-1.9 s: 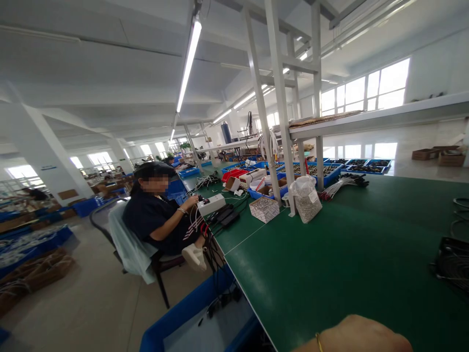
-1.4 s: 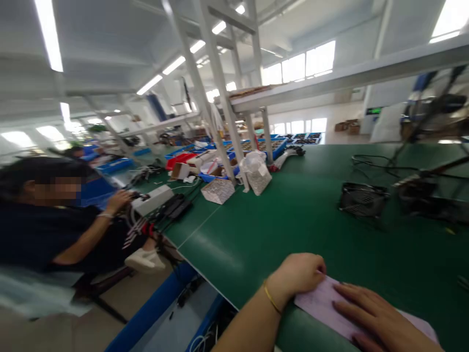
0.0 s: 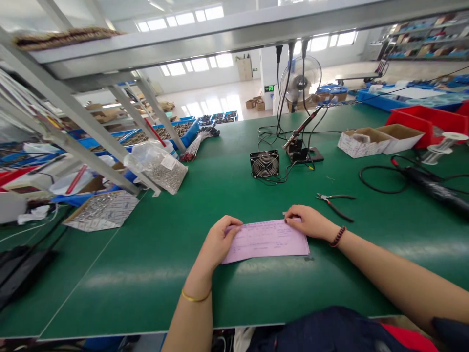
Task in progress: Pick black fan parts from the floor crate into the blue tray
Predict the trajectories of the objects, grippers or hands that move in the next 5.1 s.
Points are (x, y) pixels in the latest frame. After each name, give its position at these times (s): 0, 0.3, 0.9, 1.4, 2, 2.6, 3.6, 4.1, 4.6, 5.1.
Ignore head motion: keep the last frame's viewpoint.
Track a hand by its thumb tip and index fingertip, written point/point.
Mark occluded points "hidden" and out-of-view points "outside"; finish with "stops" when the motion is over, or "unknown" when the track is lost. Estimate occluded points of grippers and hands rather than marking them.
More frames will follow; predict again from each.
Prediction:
pink paper slip: (265, 240) (266, 234) (267, 233) (267, 233) (269, 233) (270, 235) (272, 237) (272, 235) (273, 229) (272, 213)
left hand: (238, 227)/(241, 228) (235, 225)/(240, 225) (233, 226)/(237, 226) (233, 227)/(236, 231) (234, 228)/(237, 231) (235, 227)/(238, 232) (237, 229)/(239, 235) (238, 229)/(239, 235) (243, 236)/(240, 230) (237, 234)/(237, 233)
right hand: (287, 221)/(286, 222) (288, 215)/(288, 218) (290, 211)/(290, 213) (291, 211)/(289, 211) (290, 211)/(291, 211) (290, 211)/(290, 211) (290, 214)/(289, 214) (290, 216)/(289, 213) (293, 209)/(293, 213) (298, 201)/(295, 203)

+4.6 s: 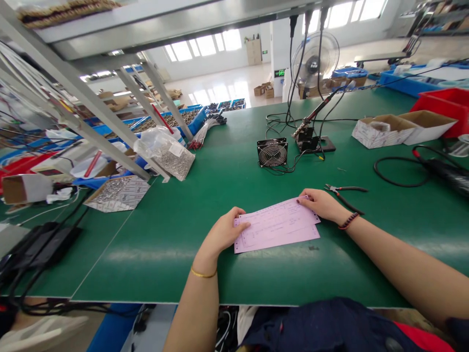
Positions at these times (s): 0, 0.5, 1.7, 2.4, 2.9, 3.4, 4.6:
pink paper slip: (277, 218) (277, 203) (277, 205) (271, 210) (268, 208) (265, 206) (277, 198)
stack of pink paper slips: (278, 239) (273, 233) (277, 244) (270, 246) (272, 242) (273, 239) (273, 236)
left hand: (247, 223)/(245, 217) (241, 221)/(241, 220) (249, 222)/(246, 231) (243, 211)/(240, 221) unknown
right hand: (298, 200)/(299, 204) (304, 192)/(301, 194) (302, 191)/(298, 193) (297, 198)/(292, 197) unknown

